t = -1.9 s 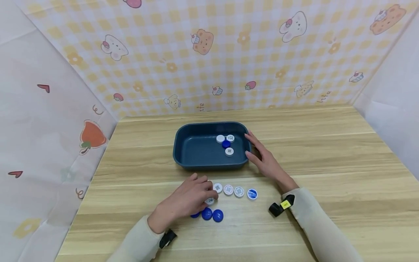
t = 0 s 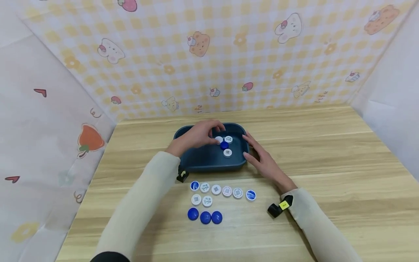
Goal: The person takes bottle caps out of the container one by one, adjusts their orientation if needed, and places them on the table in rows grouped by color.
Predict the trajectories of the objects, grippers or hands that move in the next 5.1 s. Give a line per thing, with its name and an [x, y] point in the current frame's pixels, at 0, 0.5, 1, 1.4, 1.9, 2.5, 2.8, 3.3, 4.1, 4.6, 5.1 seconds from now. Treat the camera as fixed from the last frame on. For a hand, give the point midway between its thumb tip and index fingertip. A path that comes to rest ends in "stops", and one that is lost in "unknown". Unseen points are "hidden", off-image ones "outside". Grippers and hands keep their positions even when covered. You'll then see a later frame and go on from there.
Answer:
plain white bottle cap: [219, 140] [219, 140] [217, 143] [216, 144] [222, 179] [218, 200] stops
left hand: [221, 136] [218, 140] [219, 142] [216, 143] [224, 183] [221, 204] [221, 203] [221, 201] [228, 152] [229, 153] [230, 155]

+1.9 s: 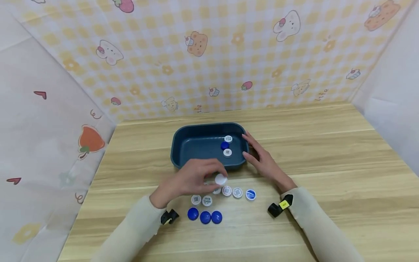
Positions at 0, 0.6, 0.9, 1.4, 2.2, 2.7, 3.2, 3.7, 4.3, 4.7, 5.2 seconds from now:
plain white bottle cap: [221, 179] [217, 200] stops
white bottle cap with QR code: [227, 152] [227, 152] [227, 152] [227, 152] [227, 152] [227, 152] [227, 154] [230, 156] [232, 197] stops
left hand: [222, 183] [220, 204] [220, 203] [220, 201] [227, 151] [228, 152] [229, 155] [232, 158] [234, 202] [232, 206] [231, 204]

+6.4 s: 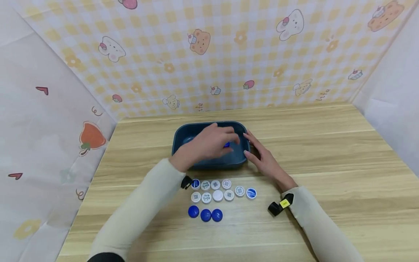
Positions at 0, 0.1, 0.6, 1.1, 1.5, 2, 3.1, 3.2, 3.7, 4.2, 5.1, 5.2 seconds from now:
white bottle cap with green lettering: [230, 137] [230, 137] [230, 138] [231, 139] [231, 138] hidden hidden hidden hidden hidden [238, 181] [238, 181]
left hand: [234, 150] [234, 145] [230, 141] [228, 143] [232, 137] [231, 138] [243, 181] [241, 180] [241, 184] [241, 186] [227, 143] [225, 143]

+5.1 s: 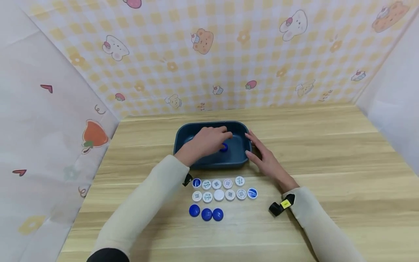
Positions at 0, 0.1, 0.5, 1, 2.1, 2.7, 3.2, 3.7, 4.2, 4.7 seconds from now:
blue bottle cap: [224, 147] [224, 147] [225, 146] [225, 146] [221, 145] [227, 163] [233, 202] [231, 215] stops
left hand: [229, 143] [227, 143] [226, 146] [226, 147] [223, 147] [230, 167] [237, 206] [235, 219] stops

